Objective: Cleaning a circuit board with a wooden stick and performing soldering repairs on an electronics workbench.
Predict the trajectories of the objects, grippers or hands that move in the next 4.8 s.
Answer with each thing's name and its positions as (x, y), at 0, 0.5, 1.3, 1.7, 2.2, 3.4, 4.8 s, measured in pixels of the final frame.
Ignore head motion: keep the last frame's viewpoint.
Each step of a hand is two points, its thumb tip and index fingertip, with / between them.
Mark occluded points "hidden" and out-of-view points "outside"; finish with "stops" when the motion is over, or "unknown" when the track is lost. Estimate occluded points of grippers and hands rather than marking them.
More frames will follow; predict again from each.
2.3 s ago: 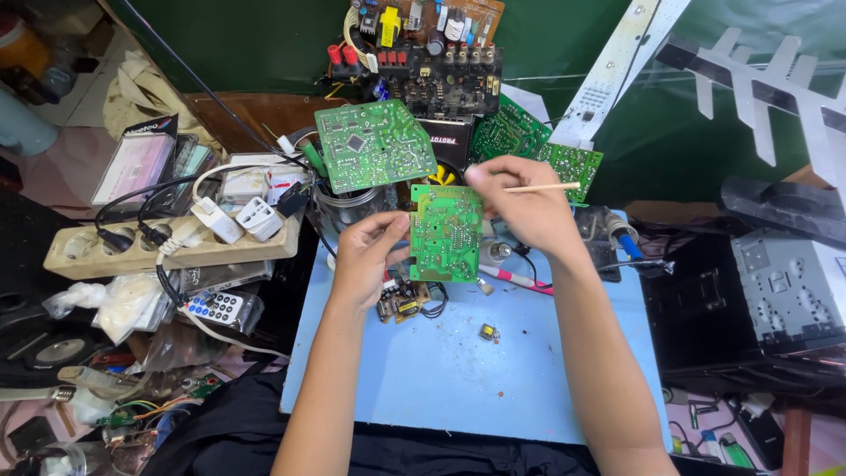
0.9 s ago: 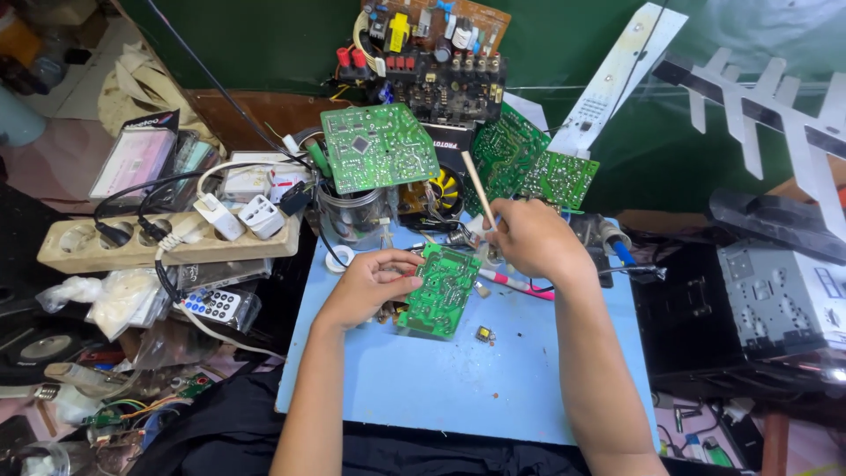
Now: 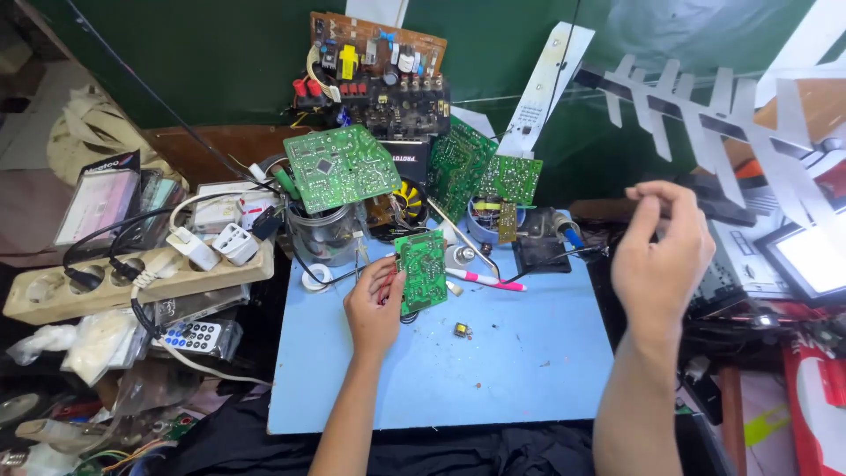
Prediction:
blue soldering iron: (570, 234) (566, 236) (564, 250) (566, 260) (557, 254) (538, 92) (462, 162)
left hand: (402, 274)/(395, 261) (398, 278)/(388, 265) (397, 280)/(387, 268) (397, 282)/(388, 270) (393, 280)/(389, 268) (389, 280)/(390, 262) (424, 198)/(426, 187)
right hand: (655, 199)/(635, 190) (562, 256)/(571, 237) (560, 254)/(561, 255) (562, 259)/(560, 263) (541, 258)/(553, 257) (591, 27)/(589, 39) (449, 178)/(447, 155)

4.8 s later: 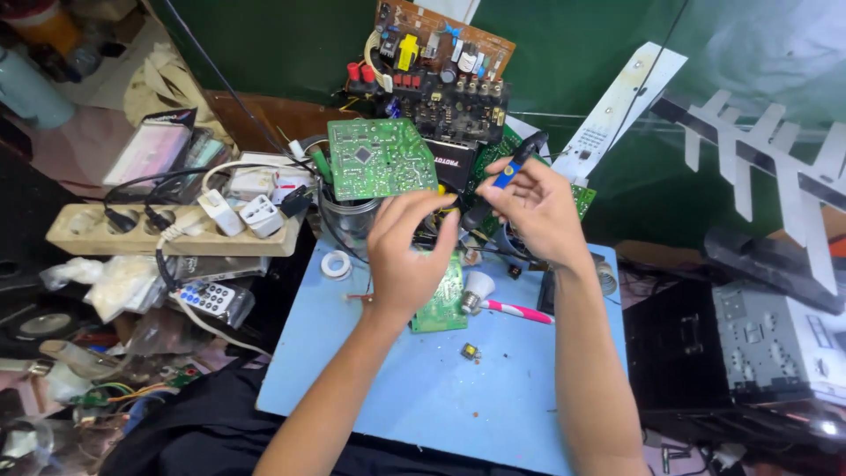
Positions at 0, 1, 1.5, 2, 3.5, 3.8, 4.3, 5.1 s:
small green circuit board: (442, 299) (442, 299) (442, 299) (442, 299) (442, 299) (438, 298) (487, 302) (487, 302)
blue soldering iron: (502, 178) (500, 184) (503, 179) (502, 177) (523, 177) (529, 195) (561, 171) (649, 159)
white light bulb base: (476, 290) (476, 290) (476, 290) (476, 290) (476, 290) (476, 290) (483, 289) (524, 223)
left hand: (450, 210)/(456, 198) (503, 186)/(504, 176) (506, 175)/(505, 164) (507, 174)/(507, 164) (407, 266)/(405, 261) (403, 288)/(400, 280) (483, 308)/(477, 270) (529, 234)/(518, 208)
right hand: (485, 192)/(488, 167) (479, 194)/(484, 176) (491, 185)/(493, 175) (505, 189)/(507, 199) (509, 179)/(534, 153) (515, 199)/(525, 183) (552, 167)/(563, 154) (639, 148)/(660, 134)

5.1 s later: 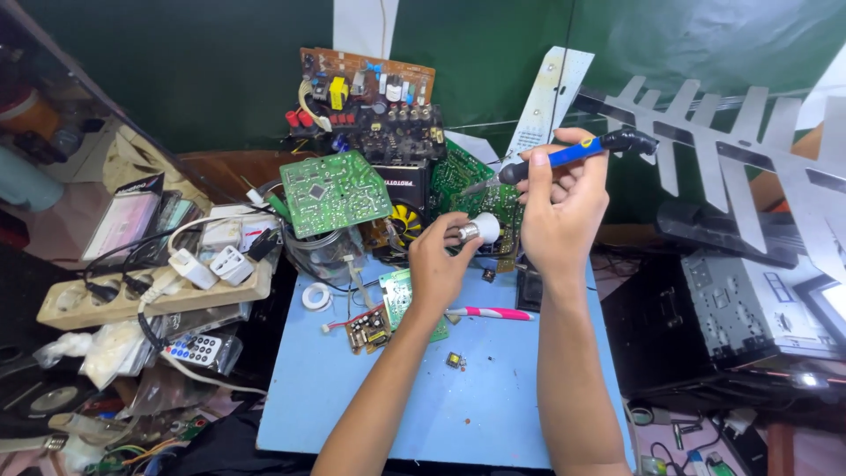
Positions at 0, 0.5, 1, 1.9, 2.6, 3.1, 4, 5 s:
small green circuit board: (407, 303) (407, 303) (407, 303) (407, 303) (407, 303) (407, 303) (376, 324) (356, 324)
blue soldering iron: (553, 160) (554, 157) (585, 160) (584, 170) (579, 173) (565, 173) (438, 229) (428, 225)
left hand: (480, 241)/(466, 218) (449, 259)/(454, 245) (441, 259)/(450, 244) (462, 268)/(464, 267) (471, 262)/(477, 259) (443, 231)/(454, 205) (385, 280)/(383, 275) (378, 288)/(380, 268)
right hand: (540, 152)/(558, 136) (549, 147)/(563, 134) (577, 148)/(596, 135) (580, 156)/(596, 157) (577, 159)/(592, 160) (560, 160)/(574, 164) (419, 240)/(425, 232) (419, 245)/(426, 232)

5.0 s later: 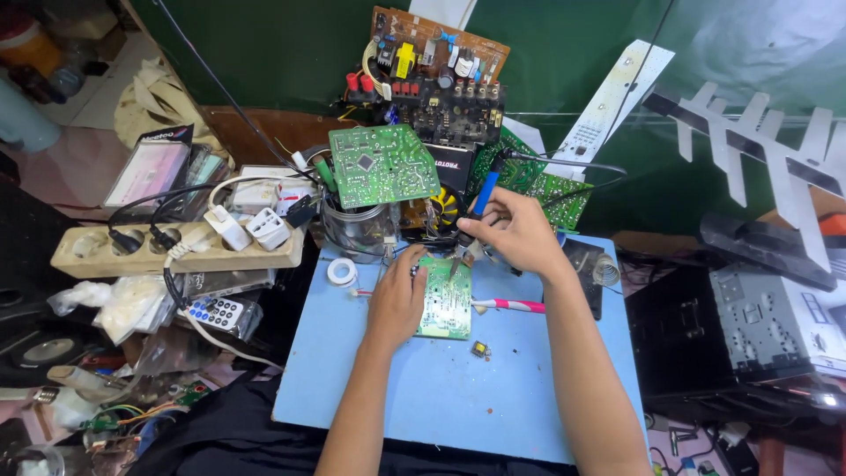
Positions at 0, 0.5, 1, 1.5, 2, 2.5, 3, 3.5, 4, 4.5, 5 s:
small green circuit board: (443, 299) (445, 298) (453, 288) (452, 287) (452, 287) (451, 286) (452, 289) (449, 290) (451, 292) (456, 292) (458, 289)
blue soldering iron: (478, 209) (482, 204) (476, 206) (475, 210) (471, 213) (474, 211) (468, 219) (469, 221) (473, 218) (473, 226) (478, 218)
left hand: (420, 267)/(421, 248) (457, 360)/(424, 250) (464, 335)/(440, 238) (462, 334)/(436, 239) (462, 336)/(436, 240) (461, 337)/(436, 240) (461, 338)/(434, 238) (457, 337)/(431, 240) (461, 340)/(434, 239) (468, 338)/(437, 240) (469, 337)/(437, 239)
right hand: (467, 228)/(474, 216) (469, 222)/(476, 209) (464, 216)/(471, 202) (466, 221)/(472, 206) (460, 223)/(467, 209) (458, 228)/(469, 210) (456, 238)/(462, 220) (456, 249)/(475, 231) (460, 244)/(471, 224) (468, 248)/(471, 230) (468, 239)/(482, 227)

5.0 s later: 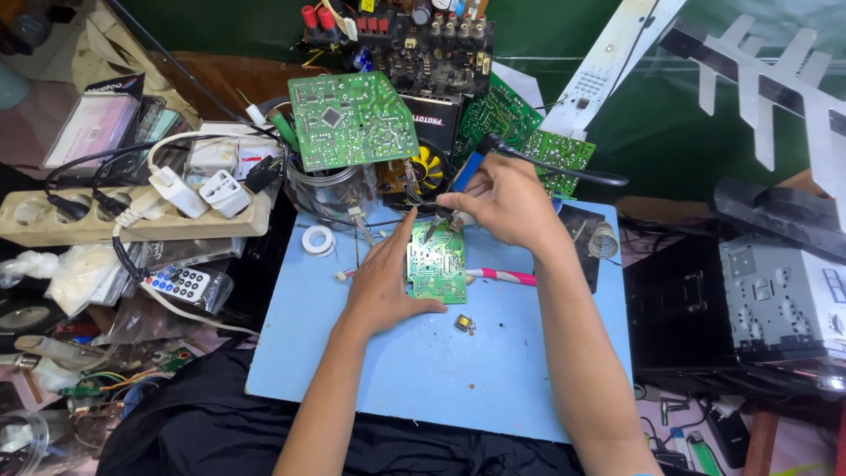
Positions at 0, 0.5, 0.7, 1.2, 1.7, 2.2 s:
blue soldering iron: (459, 184) (463, 187) (463, 194) (478, 185) (500, 173) (494, 171)
left hand: (446, 315)/(414, 208) (444, 317)/(414, 210) (441, 318)/(412, 211) (444, 320)/(411, 211) (451, 290)/(404, 207) (400, 245)/(400, 228)
right hand: (447, 208)/(463, 193) (461, 207)/(466, 190) (450, 214)/(455, 195) (466, 211)/(469, 187) (481, 194)/(488, 158) (476, 187)/(487, 158)

